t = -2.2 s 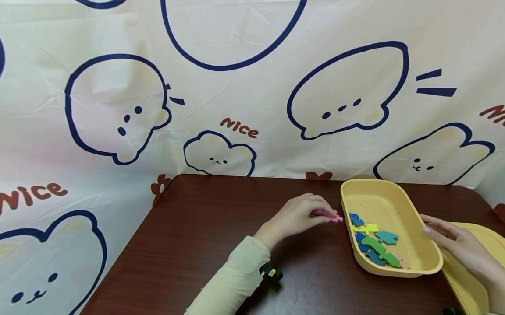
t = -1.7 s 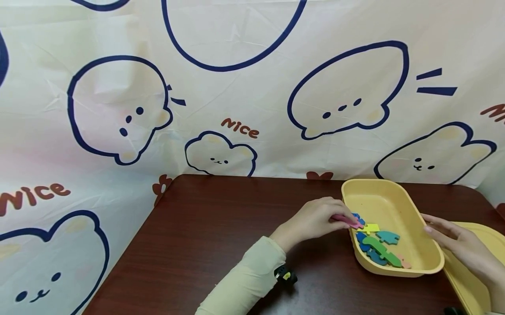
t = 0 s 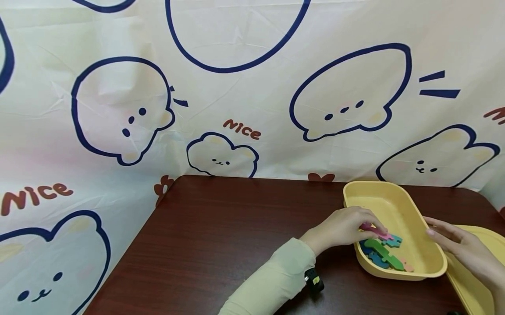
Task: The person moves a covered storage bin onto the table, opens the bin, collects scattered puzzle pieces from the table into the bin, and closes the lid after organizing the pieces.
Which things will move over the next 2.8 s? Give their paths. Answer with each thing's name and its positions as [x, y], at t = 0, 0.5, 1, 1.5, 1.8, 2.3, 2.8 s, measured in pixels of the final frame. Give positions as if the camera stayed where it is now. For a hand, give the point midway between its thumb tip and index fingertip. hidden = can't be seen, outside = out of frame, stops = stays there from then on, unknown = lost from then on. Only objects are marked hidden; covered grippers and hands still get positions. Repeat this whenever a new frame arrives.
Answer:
pink puzzle piece: [377, 232] [363, 243] stops
left hand: [379, 237] [377, 236] [373, 231] [361, 227] [353, 231] [340, 237] [336, 237]
right hand: [420, 222] [420, 222] [421, 221] [421, 221] [421, 220] [422, 219] [429, 215]

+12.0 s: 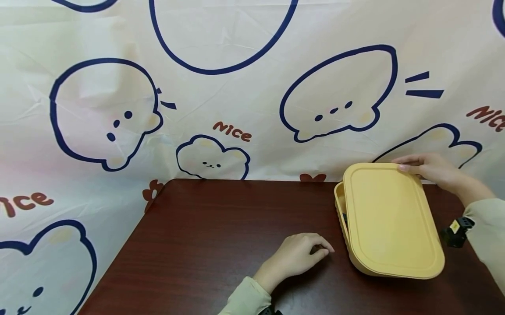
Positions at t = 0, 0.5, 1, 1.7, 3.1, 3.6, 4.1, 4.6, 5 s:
yellow bin lid: [391, 218] [385, 221] [385, 224] stops
left hand: [327, 250] [324, 249] [323, 248] [322, 247] [328, 217] [331, 199] [334, 196] [336, 204] [339, 211]
right hand: [388, 165] [378, 171] [379, 177] [377, 181] [392, 177] [391, 183] [389, 185] [396, 191] [401, 198]

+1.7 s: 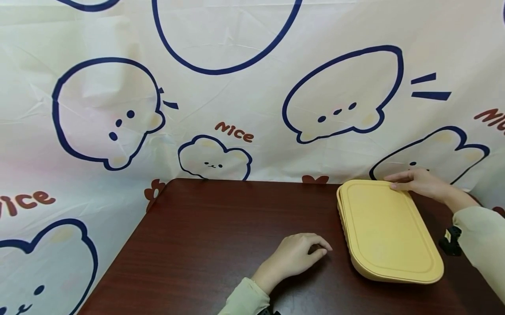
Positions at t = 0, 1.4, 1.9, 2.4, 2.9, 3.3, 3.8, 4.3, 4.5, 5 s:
left hand: [324, 250] [330, 220] [334, 201] [336, 198] [338, 206] [341, 213] [342, 216] stops
right hand: [381, 184] [396, 180] [395, 185] [393, 188] [400, 194] [406, 201] [404, 204] [403, 205] [402, 204] [405, 208]

